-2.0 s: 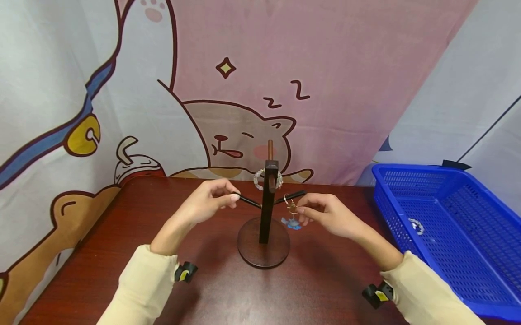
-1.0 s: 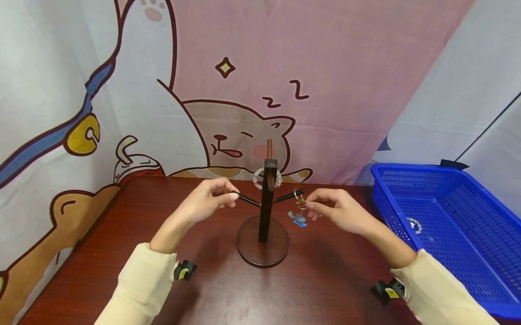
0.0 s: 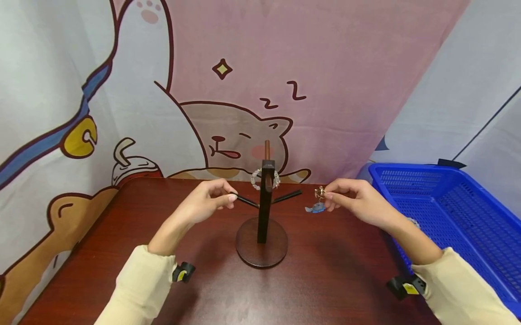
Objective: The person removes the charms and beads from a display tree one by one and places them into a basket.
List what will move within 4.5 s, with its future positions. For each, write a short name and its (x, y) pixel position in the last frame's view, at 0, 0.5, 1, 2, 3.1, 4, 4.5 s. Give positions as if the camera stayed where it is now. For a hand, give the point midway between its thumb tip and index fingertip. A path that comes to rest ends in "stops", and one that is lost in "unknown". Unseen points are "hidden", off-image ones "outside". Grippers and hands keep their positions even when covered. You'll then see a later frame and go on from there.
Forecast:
blue charm keychain with gold ring: (317, 200) (342, 190) (375, 182) (412, 192) (410, 204) hidden hidden
right hand: (331, 197) (356, 183) (390, 179) (428, 188) (426, 200) (432, 186) (415, 169)

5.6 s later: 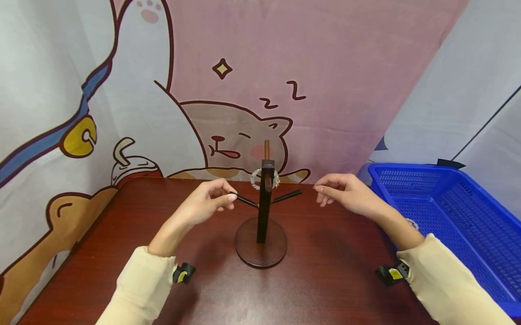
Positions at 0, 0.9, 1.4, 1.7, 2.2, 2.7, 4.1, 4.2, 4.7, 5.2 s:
left hand: (241, 198) (241, 197) (246, 188) (247, 183) (251, 186) (258, 186) (251, 158) stops
right hand: (322, 191) (306, 198) (306, 208) (305, 209) (305, 209) (304, 208) (286, 226) (285, 227) (290, 216) (296, 199)

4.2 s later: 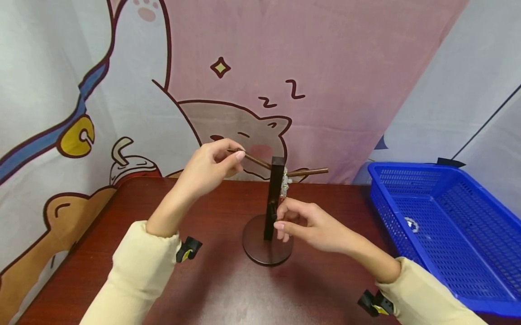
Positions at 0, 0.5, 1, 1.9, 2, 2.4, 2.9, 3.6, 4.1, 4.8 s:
pale bead bracelet: (285, 183) (285, 183) (285, 183) (284, 182) (285, 182) (287, 182) (294, 182) (303, 183) (314, 182) (324, 181)
right hand: (283, 227) (289, 216) (295, 199) (289, 202) (290, 202) (297, 201) (306, 200) (318, 198) (328, 197) (343, 187)

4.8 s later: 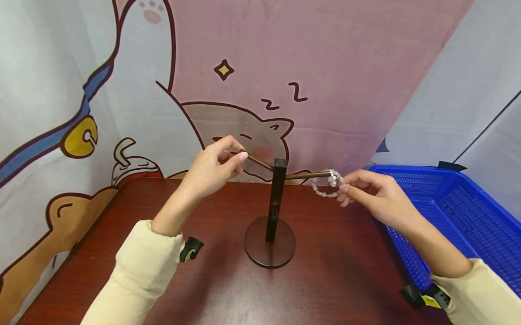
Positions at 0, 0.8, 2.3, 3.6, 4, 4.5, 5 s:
pale bead bracelet: (327, 183) (349, 180) (413, 182) (412, 202) (402, 214) stops
right hand: (346, 189) (370, 179) (434, 181) (431, 199) (429, 200) (430, 194) (431, 179)

